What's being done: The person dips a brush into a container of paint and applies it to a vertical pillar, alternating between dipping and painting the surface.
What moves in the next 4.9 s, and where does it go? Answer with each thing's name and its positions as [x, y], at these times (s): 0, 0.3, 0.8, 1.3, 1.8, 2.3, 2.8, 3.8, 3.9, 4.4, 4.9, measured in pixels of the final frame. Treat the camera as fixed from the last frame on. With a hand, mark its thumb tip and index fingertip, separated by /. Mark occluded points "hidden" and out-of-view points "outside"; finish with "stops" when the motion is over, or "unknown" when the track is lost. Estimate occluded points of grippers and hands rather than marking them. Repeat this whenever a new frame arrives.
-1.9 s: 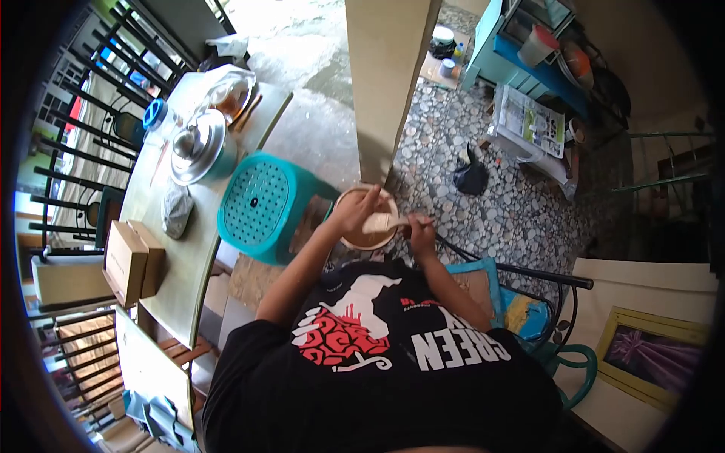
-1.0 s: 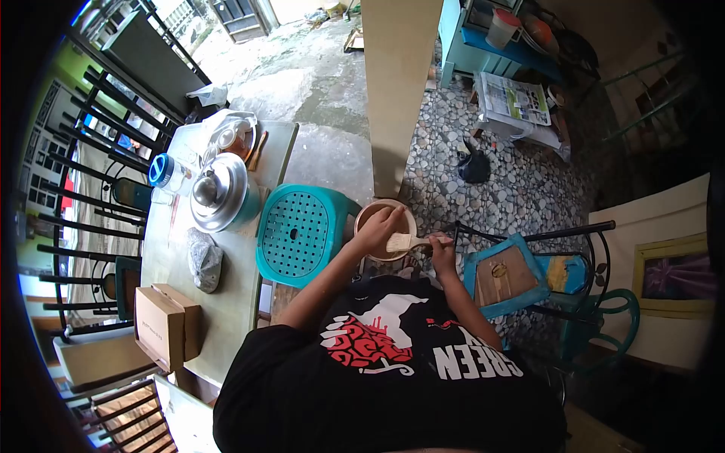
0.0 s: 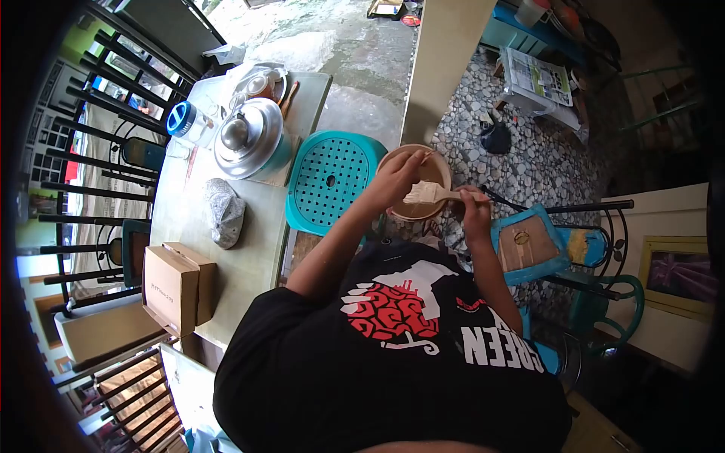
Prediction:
paint bucket with tan paint: [415, 182] [374, 171] [326, 161] stops
wooden paintbrush: [437, 194] [404, 175] [366, 165] [360, 165] [376, 155] [479, 68] [486, 37] [483, 2] [474, 11] [451, 81] [445, 113]
left hand: [418, 159]/[424, 163] [372, 148]/[381, 142] [317, 143]/[325, 142] [279, 160]/[286, 154] [316, 193]/[306, 183] [325, 196]/[307, 180] [323, 214]/[311, 205] [327, 190]/[305, 178] [328, 191]/[306, 178] [319, 189]/[303, 179] [291, 142]/[289, 141]
right hand: [465, 191]/[457, 194] [435, 169]/[427, 172] [397, 156]/[390, 160] [391, 160]/[384, 163] [414, 163]/[404, 157] [494, 96]/[490, 83] [492, 58]/[492, 50] [492, 25]/[490, 16] [481, 33]/[479, 25] [459, 92]/[458, 88] [458, 126]/[456, 118]

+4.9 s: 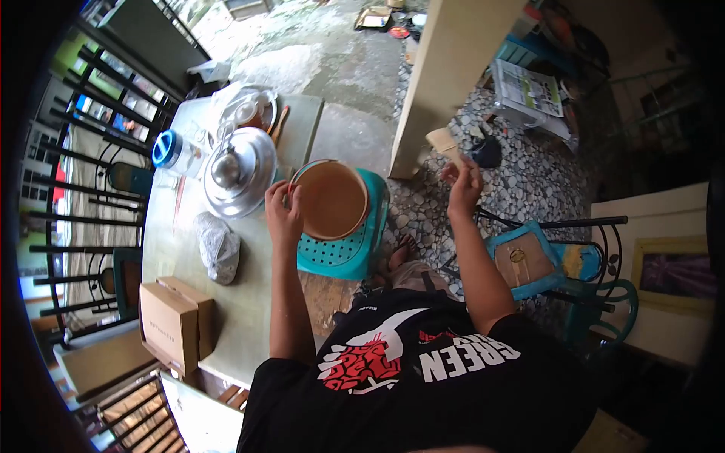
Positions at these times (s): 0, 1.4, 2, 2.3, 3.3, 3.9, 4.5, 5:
paint bucket with tan paint: [330, 200] [374, 143] [363, 146] stops
wooden paintbrush: [450, 151] [464, 98] [460, 49] [439, 76] [446, 48] [440, 90] [455, 85] [448, 115]
left hand: [290, 189]/[287, 186] [369, 132]/[369, 137] [366, 147]/[361, 151] stops
right hand: [464, 165]/[461, 156] [468, 129]/[467, 117] [455, 77]/[457, 67] [436, 99]/[434, 94] [439, 74]/[438, 68] [439, 104]/[437, 100] [455, 105]/[451, 100] [450, 126]/[447, 124]

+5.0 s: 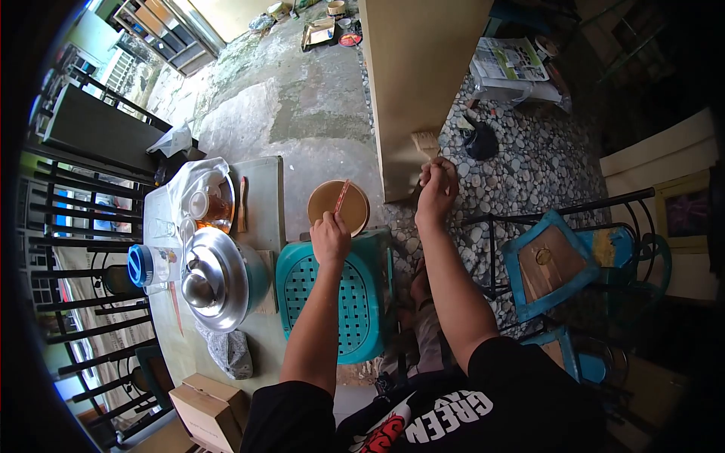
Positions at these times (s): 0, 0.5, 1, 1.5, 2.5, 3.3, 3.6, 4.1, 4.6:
wooden paintbrush: [429, 149] [469, 93] [435, 160] [491, 80] [411, 90] [398, 155] [444, 10] [411, 116] [448, 130]
right hand: [436, 165]/[432, 163] [479, 141]/[472, 131] [441, 177]/[436, 177] [513, 128]/[506, 115] [432, 125]/[424, 117] [404, 170]/[400, 167] [467, 59]/[456, 46] [419, 147]/[412, 144] [452, 149]/[446, 145]

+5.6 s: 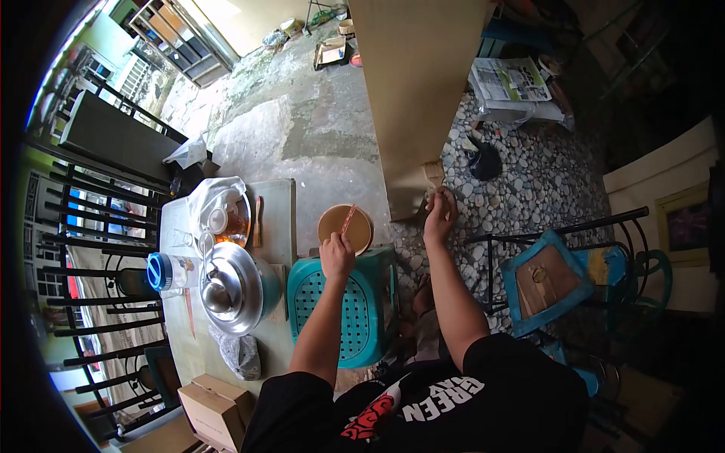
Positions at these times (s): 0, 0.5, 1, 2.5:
wooden paintbrush: [435, 181] [468, 108] [424, 196] [481, 295]
left hand: [344, 235]/[341, 241] [344, 236]/[341, 242] [343, 236]/[341, 242] [339, 214]/[341, 216]
right hand: [440, 194]/[436, 192] [484, 158]/[475, 146] [430, 206]/[425, 204] [493, 300]/[487, 297]

